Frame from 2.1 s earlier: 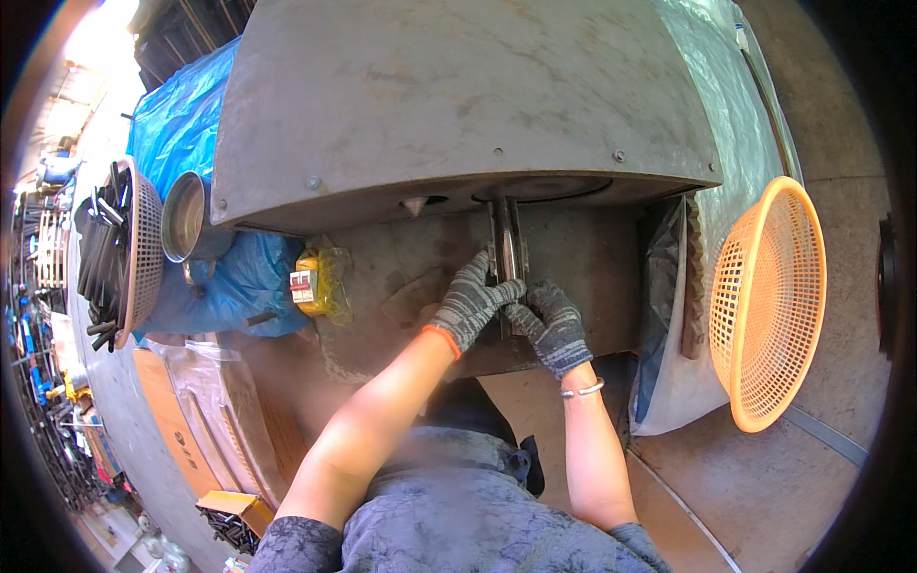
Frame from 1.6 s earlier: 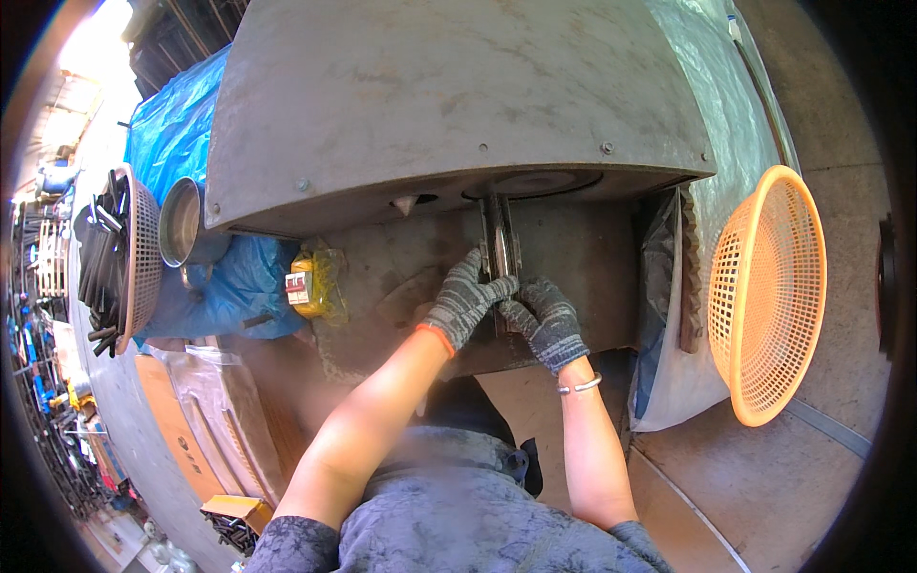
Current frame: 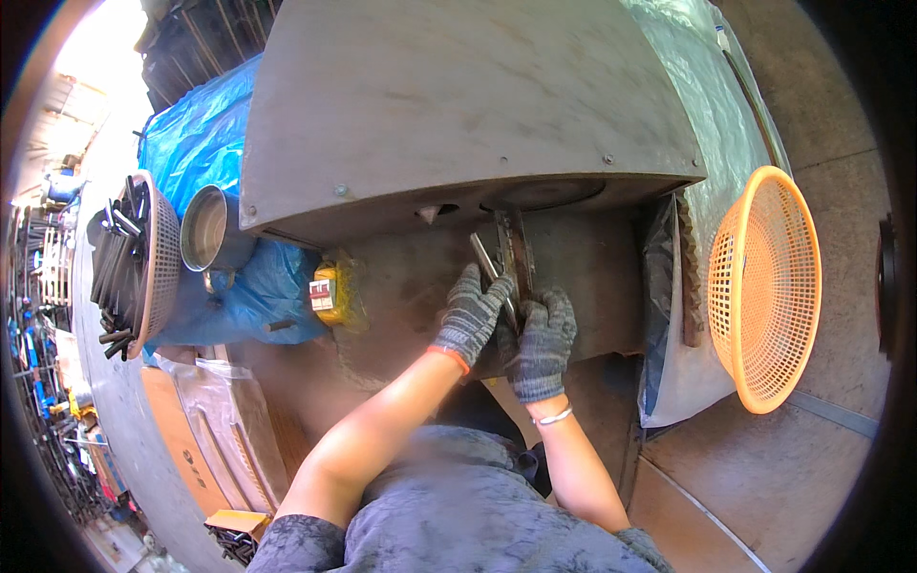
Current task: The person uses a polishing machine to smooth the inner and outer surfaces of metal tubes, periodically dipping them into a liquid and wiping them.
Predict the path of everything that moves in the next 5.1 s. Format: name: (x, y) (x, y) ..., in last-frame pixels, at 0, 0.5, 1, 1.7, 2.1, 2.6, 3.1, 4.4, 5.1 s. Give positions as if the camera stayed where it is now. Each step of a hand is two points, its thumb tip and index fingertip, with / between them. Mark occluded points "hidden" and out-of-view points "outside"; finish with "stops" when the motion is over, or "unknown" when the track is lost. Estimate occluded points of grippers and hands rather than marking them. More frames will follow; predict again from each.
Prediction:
dark metal tube: (494, 279) (451, 273) (450, 264) (547, 258) (548, 245) (544, 244) (522, 290) (513, 259) (513, 256)
left hand: (502, 283)/(488, 270) (457, 276)/(466, 273) (456, 267)/(465, 266) (558, 262)/(564, 267) (554, 239)/(563, 240) (555, 236)/(562, 243) (518, 317)/(519, 287) (530, 286)/(522, 265) (532, 292)/(521, 263)
right hand: (507, 324)/(528, 300) (455, 321)/(459, 298) (450, 312)/(460, 289) (549, 301)/(551, 293) (551, 273)/(555, 254) (549, 272)/(538, 268) (557, 334)/(575, 305) (522, 314)/(542, 288) (514, 313)/(528, 305)

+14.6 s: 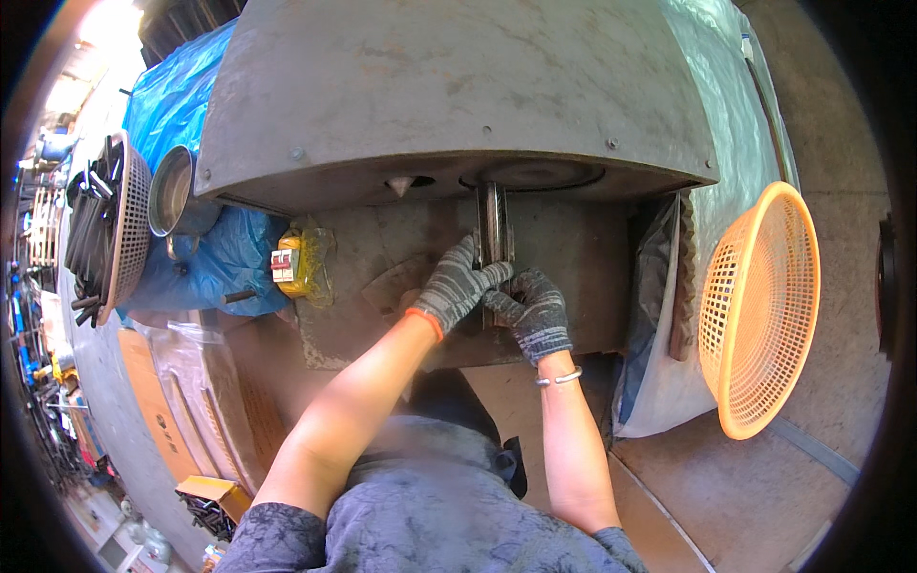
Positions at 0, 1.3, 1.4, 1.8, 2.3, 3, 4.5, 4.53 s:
dark metal tube: (494, 236) (495, 239) (495, 238) (492, 238) (495, 238) (493, 237) (452, 285) (451, 286)
left hand: (509, 268)/(502, 247) (513, 265)/(501, 243) (511, 268)/(499, 246) (513, 269)/(502, 249) (511, 266)/(501, 247) (508, 264)/(502, 249) (460, 290)/(462, 257) (457, 289)/(460, 257)
right hand: (489, 298)/(504, 292) (492, 295)/(500, 289) (493, 295)/(503, 290) (487, 294)/(502, 287) (489, 291)/(500, 283) (487, 290)/(495, 286) (443, 343)/(449, 323) (440, 345)/(446, 323)

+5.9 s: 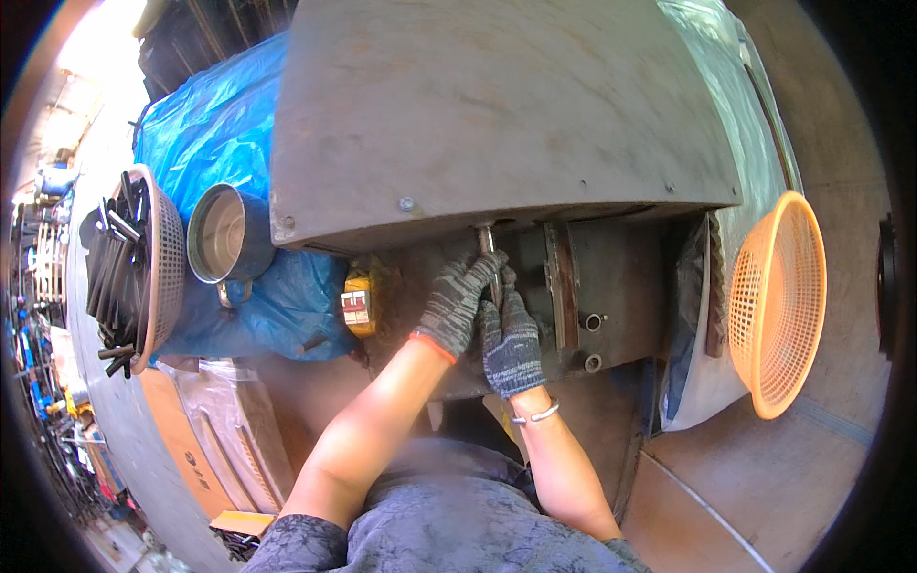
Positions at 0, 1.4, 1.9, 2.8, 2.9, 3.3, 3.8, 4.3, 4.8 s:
dark metal tube: (491, 266) (587, 250) (588, 251) (582, 328) (580, 329) (573, 339) (567, 350) (552, 332) (518, 312)
left hand: (490, 256)/(501, 257) (592, 251)/(597, 252) (592, 242)/(594, 242) (596, 313)/(591, 282) (593, 314)/(588, 285) (587, 318)/(583, 288) (581, 322)/(576, 295) (568, 310)/(564, 274) (531, 292)/(528, 238)
right hand: (483, 305)/(500, 277) (593, 286)/(583, 290) (593, 295)/(584, 297) (571, 366)/(580, 347) (569, 369)/(576, 350) (564, 378)/(564, 363) (564, 388)/(555, 381) (546, 386)/(547, 363) (514, 374)/(526, 353)

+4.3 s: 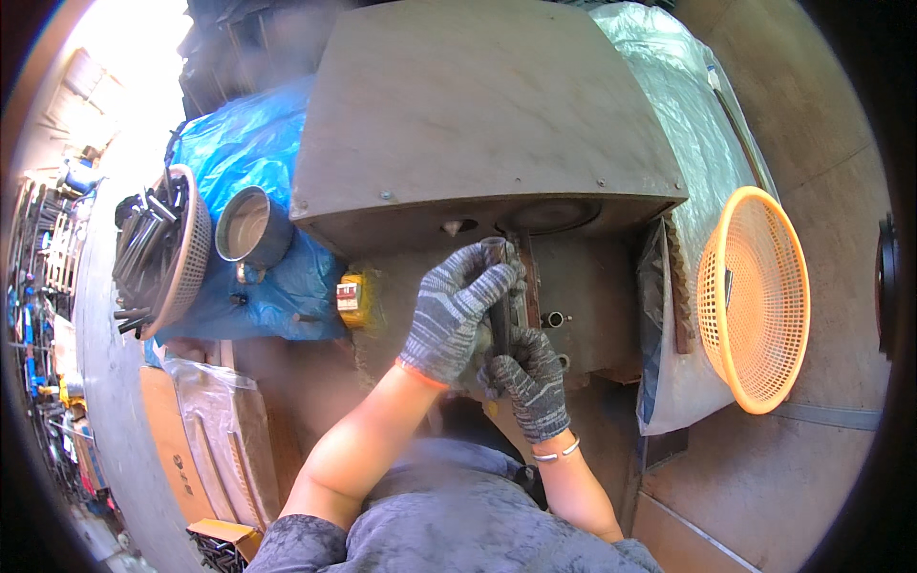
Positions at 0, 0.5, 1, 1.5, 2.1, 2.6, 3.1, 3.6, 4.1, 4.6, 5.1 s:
dark metal tube: (499, 304) (453, 260) (455, 263) (457, 267) (462, 269) (463, 268) (464, 265) (464, 270) (416, 346) (227, 362) (170, 343)
left hand: (504, 274)/(505, 252) (446, 222)/(453, 198) (450, 225)/(453, 198) (458, 238)/(455, 206) (467, 242)/(464, 208) (467, 240)/(462, 209) (467, 237)/(461, 205) (473, 244)/(467, 210) (422, 355)/(416, 314) (211, 356)/(213, 343) (154, 332)/(162, 318)
right hand: (498, 358)/(502, 342) (460, 328)/(472, 313) (468, 327)/(467, 315) (465, 333)/(471, 319) (474, 330)/(463, 326) (463, 332)/(469, 322) (470, 328)/(467, 322) (467, 328)/(453, 327) (407, 330)/(424, 302) (271, 353)/(264, 335) (233, 318)/(231, 304)

